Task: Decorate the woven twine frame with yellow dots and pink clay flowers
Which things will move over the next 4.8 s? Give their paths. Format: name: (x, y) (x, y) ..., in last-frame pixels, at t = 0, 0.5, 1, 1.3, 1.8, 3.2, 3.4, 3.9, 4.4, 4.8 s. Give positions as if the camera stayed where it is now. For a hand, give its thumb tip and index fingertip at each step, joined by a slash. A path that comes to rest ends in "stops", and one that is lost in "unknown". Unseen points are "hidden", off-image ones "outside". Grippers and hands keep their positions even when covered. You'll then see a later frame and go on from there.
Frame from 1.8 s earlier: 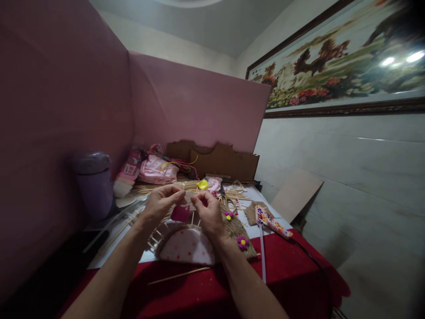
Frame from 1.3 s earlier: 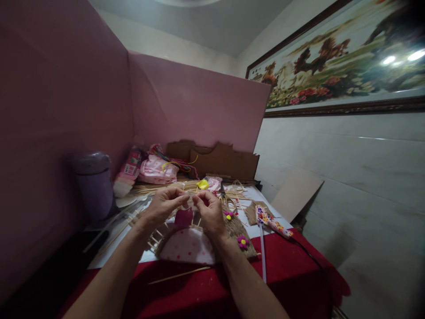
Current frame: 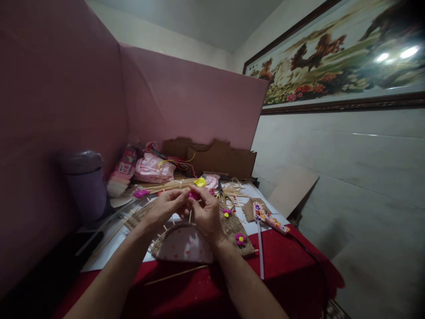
lump of magenta clay: (192, 194) (183, 193) (189, 194) (185, 195) (186, 196) (184, 199) stops
left hand: (190, 193)/(193, 202) (188, 194)/(185, 194) (189, 195)/(190, 199) (190, 201)/(189, 193) (188, 197)/(187, 195) (188, 197)/(185, 199) (187, 200)/(182, 201) (187, 198)/(184, 195) stops
right hand: (190, 198)/(188, 186) (190, 197)/(188, 190) (190, 197)/(187, 194) (191, 195)/(189, 191) (188, 198)/(187, 195) (187, 200)/(185, 199) (184, 203)/(184, 202) (187, 200)/(183, 200) (185, 204)/(184, 206) (199, 190)/(197, 198)

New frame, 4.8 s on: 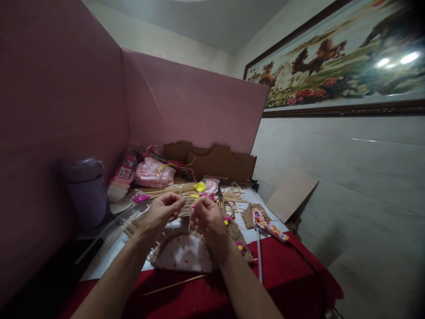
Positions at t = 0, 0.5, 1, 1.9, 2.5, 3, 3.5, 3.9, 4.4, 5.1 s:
lump of magenta clay: (184, 209) (184, 206) (184, 203) (206, 209) (219, 212) (219, 225) (225, 236) (224, 236) (223, 237) hidden
left hand: (185, 199)/(183, 204) (196, 206)/(196, 210) (184, 197)/(186, 206) (200, 201)/(198, 200) (224, 213)/(225, 205) (225, 229)/(226, 209) (229, 232)/(231, 221) (232, 238)/(226, 229) (226, 231)/(225, 227) (231, 232)/(222, 242)
right hand: (199, 201)/(196, 208) (196, 199)/(194, 200) (204, 195)/(199, 201) (237, 206)/(236, 211) (238, 215)/(236, 214) (225, 226)/(219, 222) (229, 233)/(225, 235) (231, 244)/(226, 244) (240, 239)/(238, 245) (248, 237)/(243, 236)

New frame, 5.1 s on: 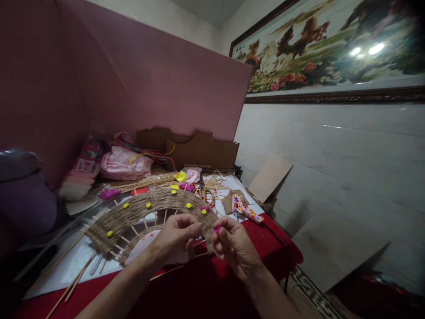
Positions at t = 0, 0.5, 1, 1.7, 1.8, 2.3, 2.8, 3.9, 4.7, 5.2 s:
small magenta clay petal: (217, 229) (216, 228) (215, 229) (208, 210) stops
left hand: (205, 225)/(197, 235) (205, 225)/(198, 238) (207, 228)/(200, 238) (194, 221)/(195, 225) stops
right hand: (221, 229)/(217, 227) (219, 225)/(213, 223) (218, 227)/(213, 224) (212, 212)/(210, 215) (211, 212)/(210, 216) (209, 212)/(208, 215) (214, 208)/(211, 207) (208, 208)/(208, 203) stops

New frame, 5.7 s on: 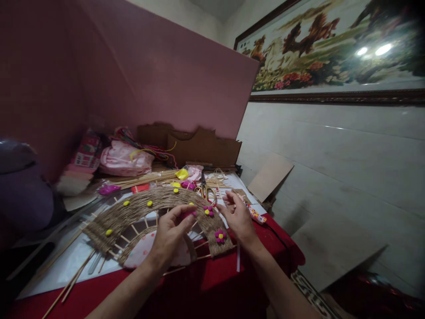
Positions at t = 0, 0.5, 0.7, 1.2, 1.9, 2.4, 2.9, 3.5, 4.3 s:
lump of magenta clay: (195, 214) (200, 222) (201, 223) (204, 225) hidden hidden hidden hidden (200, 226)
left hand: (197, 215)/(197, 209) (202, 222)/(202, 210) (202, 222)/(204, 211) (203, 222)/(206, 211) (205, 227)/(199, 229) (195, 210)/(198, 220) (205, 222)/(198, 227) (202, 218)/(198, 229) (204, 221)/(202, 225)
right hand: (216, 205)/(221, 194) (203, 226)/(197, 220) (206, 224)/(198, 221) (204, 225)/(200, 221) (206, 229)/(203, 234) (211, 218)/(208, 218) (206, 224)/(199, 224) (202, 227)/(201, 226) (208, 223)/(204, 223)

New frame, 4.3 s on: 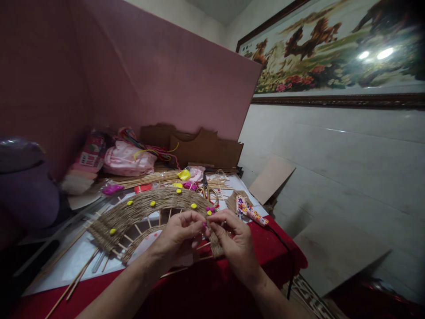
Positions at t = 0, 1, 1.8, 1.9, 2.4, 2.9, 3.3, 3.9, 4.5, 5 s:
lump of magenta clay: (204, 227) (196, 218) hidden hidden hidden hidden hidden hidden hidden hidden
left hand: (208, 221)/(205, 225) (204, 221)/(197, 221) (204, 212)/(209, 212) (204, 212)/(209, 211) (206, 211)/(207, 211) (207, 211)/(208, 211) (207, 212)/(210, 212) (200, 218)/(208, 210) (199, 217)/(205, 210) (197, 219)/(209, 211)
right hand: (212, 224)/(207, 224) (218, 195)/(211, 204) (217, 198)/(210, 204) (217, 198)/(210, 204) (217, 199)/(212, 206) (216, 199)/(209, 203) stops

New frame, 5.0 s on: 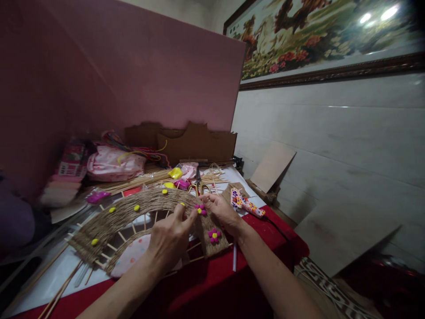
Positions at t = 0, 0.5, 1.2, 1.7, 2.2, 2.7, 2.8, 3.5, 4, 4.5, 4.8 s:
lump of magenta clay: hidden hidden hidden hidden hidden hidden hidden hidden (171, 209) (177, 218) (169, 219)
small magenta clay piece: hidden hidden hidden hidden hidden hidden hidden hidden (184, 223) (193, 223) (192, 220)
left hand: (185, 220)/(197, 210) (186, 219)/(192, 213) (179, 211)/(182, 198) (179, 208)/(183, 193) (181, 210)/(180, 209) (176, 210)/(172, 211) (175, 210)/(170, 210) (182, 215)/(179, 216) (175, 204)/(177, 203) (181, 212)/(185, 208) (176, 214)/(180, 218)
right hand: (203, 198)/(198, 200) (203, 198)/(198, 201) (206, 193)/(202, 197) (181, 221)/(179, 213) (183, 216)/(179, 214) (181, 213)/(178, 216) (179, 213)/(176, 215) (186, 216)/(180, 221) (186, 215)/(186, 217) (192, 219)/(193, 220) (193, 221)/(195, 218)

